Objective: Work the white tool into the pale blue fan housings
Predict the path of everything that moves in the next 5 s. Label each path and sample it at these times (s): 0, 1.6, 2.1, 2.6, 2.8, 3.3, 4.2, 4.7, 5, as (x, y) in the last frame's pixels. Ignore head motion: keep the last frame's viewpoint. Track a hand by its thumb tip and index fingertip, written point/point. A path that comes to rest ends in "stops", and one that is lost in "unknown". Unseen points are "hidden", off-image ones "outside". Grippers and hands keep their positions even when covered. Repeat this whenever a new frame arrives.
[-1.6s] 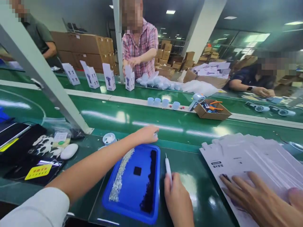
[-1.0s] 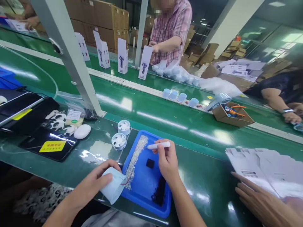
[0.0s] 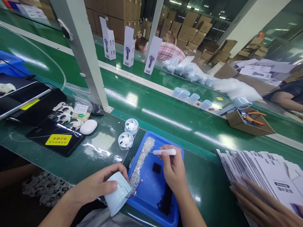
white pen-shaped tool: (164, 152) (189, 154) (176, 152) (183, 159) (181, 158) (190, 192) (203, 193) (208, 194) (198, 177)
pale blue fan housing: (117, 193) (110, 187) (104, 170) (100, 155) (99, 151) (137, 145) (170, 135) (184, 131) (208, 160)
left hand: (119, 184)/(126, 181) (108, 180)/(118, 173) unknown
right hand: (164, 152)/(163, 149) (189, 152)/(188, 152) (175, 154)/(175, 151) (181, 157)/(182, 156) (178, 157)/(179, 154) (193, 193)/(195, 187) unknown

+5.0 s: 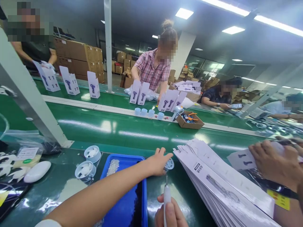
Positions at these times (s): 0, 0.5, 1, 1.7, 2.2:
white pen-shaped tool: (146, 181) (139, 168) (128, 165) (127, 170) (130, 174)
pale blue fan housing: (169, 164) (180, 171) stops
pale blue fan housing: (92, 154) (101, 153) (63, 155) (44, 165) (40, 172)
left hand: (165, 173)/(174, 156) (105, 152)/(104, 147) (70, 143)/(75, 144) (59, 161)/(55, 154) (51, 165)/(49, 159)

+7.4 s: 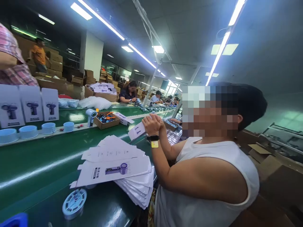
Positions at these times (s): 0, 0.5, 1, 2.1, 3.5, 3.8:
right hand: (159, 109)/(147, 113) outside outside outside outside outside

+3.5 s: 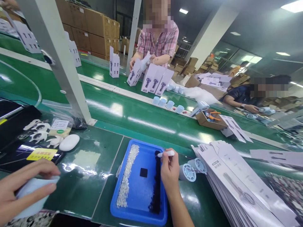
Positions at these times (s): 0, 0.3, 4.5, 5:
pale blue fan housing: hidden (72, 190) (184, 147) (185, 159)
right hand: (165, 153)/(164, 151) (162, 153)/(162, 152) outside outside

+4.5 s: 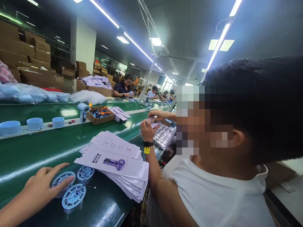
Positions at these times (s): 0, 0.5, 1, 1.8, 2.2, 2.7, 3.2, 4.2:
pale blue fan housing: (63, 183) (70, 196) (70, 196) (70, 196) (70, 196) (70, 196) (70, 196) hidden
right hand: (144, 124)/(141, 116) (141, 124)/(137, 123) outside outside outside unknown

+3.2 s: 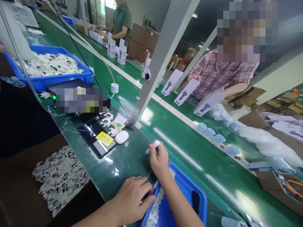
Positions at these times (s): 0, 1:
white pen-shaped tool: (153, 147) (149, 154)
left hand: (152, 197)/(151, 197) (152, 204)/(150, 201)
right hand: (151, 144)/(150, 150) (143, 154)/(145, 155)

